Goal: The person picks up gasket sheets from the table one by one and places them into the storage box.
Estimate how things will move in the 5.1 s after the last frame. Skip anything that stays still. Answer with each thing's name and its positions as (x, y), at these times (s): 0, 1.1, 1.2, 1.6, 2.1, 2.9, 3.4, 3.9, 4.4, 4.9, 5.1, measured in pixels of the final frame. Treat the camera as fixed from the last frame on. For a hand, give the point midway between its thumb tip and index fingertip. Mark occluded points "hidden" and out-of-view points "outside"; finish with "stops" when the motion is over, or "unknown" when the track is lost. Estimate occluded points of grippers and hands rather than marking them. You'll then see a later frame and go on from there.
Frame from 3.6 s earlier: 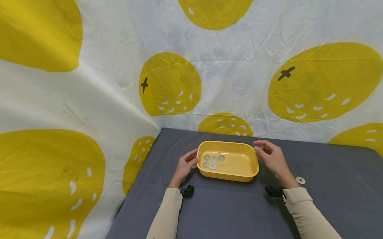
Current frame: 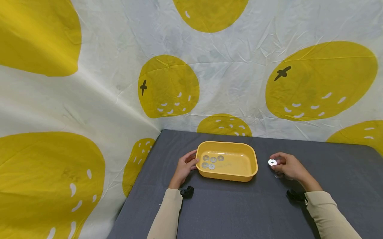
silver metal ring gasket: (272, 162) (266, 159) (266, 158) (263, 155) (255, 154) (236, 154) (228, 156) (222, 157) (219, 158) stops
right hand: (276, 165) (269, 161) (269, 160) (267, 158) (259, 156) (240, 156) (231, 158) (226, 159) (223, 161) stops

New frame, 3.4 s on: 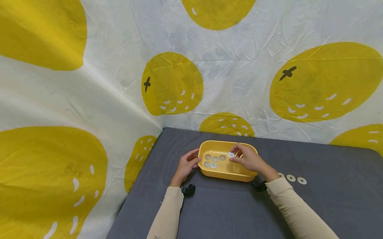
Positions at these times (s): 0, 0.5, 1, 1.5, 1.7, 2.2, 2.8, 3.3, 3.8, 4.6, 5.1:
silver metal ring gasket: (231, 155) (225, 156) (222, 157) (221, 158) (220, 159) (220, 161) stops
right hand: (234, 157) (229, 158) (226, 160) (224, 161) (223, 161) (224, 163) (223, 164) (228, 155) (255, 151) (283, 164) (294, 172)

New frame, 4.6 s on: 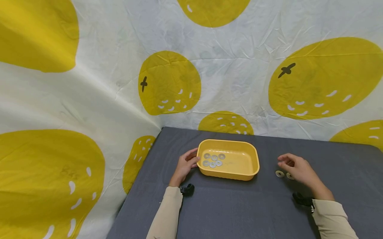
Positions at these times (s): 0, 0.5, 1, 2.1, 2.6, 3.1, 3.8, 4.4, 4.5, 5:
silver metal ring gasket: (290, 175) (290, 175) (290, 175) (290, 173) (287, 170) (283, 167) (276, 167) (273, 167) (273, 167) (271, 165)
right hand: (283, 163) (294, 171) (296, 176) (292, 174) (290, 173) (286, 168) (279, 169) (276, 169) (275, 169) (274, 167)

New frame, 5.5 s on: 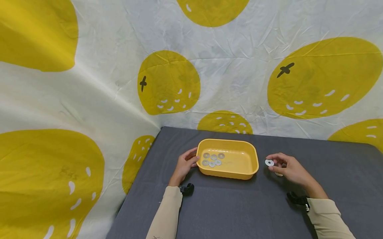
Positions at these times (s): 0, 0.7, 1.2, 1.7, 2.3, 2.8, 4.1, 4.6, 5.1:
silver metal ring gasket: (269, 163) (262, 154) (247, 152) (237, 152) (229, 152) (225, 155) (226, 160) stops
right hand: (272, 164) (264, 155) (250, 154) (240, 154) (232, 155) (228, 157) (229, 161) (234, 147) (262, 149)

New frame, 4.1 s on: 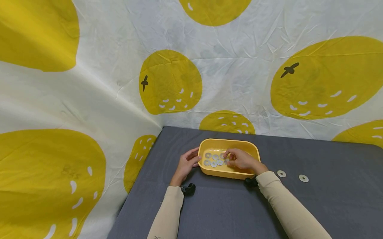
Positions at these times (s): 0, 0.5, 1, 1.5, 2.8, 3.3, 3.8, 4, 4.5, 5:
silver metal ring gasket: (281, 173) (281, 173) (281, 173) (281, 173) (281, 173) (281, 173) (282, 173) (282, 172) (278, 168) (276, 163)
right hand: (230, 162) (236, 148) (264, 151) (281, 160) (286, 175) (286, 175) (285, 174) (283, 174) (281, 168) (281, 163)

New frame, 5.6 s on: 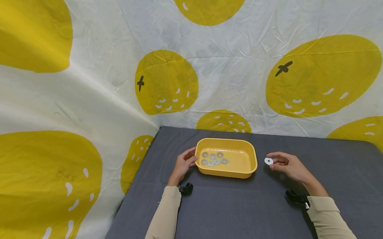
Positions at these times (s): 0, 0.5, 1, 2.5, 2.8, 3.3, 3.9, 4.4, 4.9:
silver metal ring gasket: (269, 161) (265, 162) (263, 161) (238, 154) (232, 155) (224, 157) (219, 161) (217, 164) (217, 166)
right hand: (273, 163) (270, 163) (267, 163) (241, 156) (235, 158) (228, 160) (223, 163) (221, 166) (222, 167)

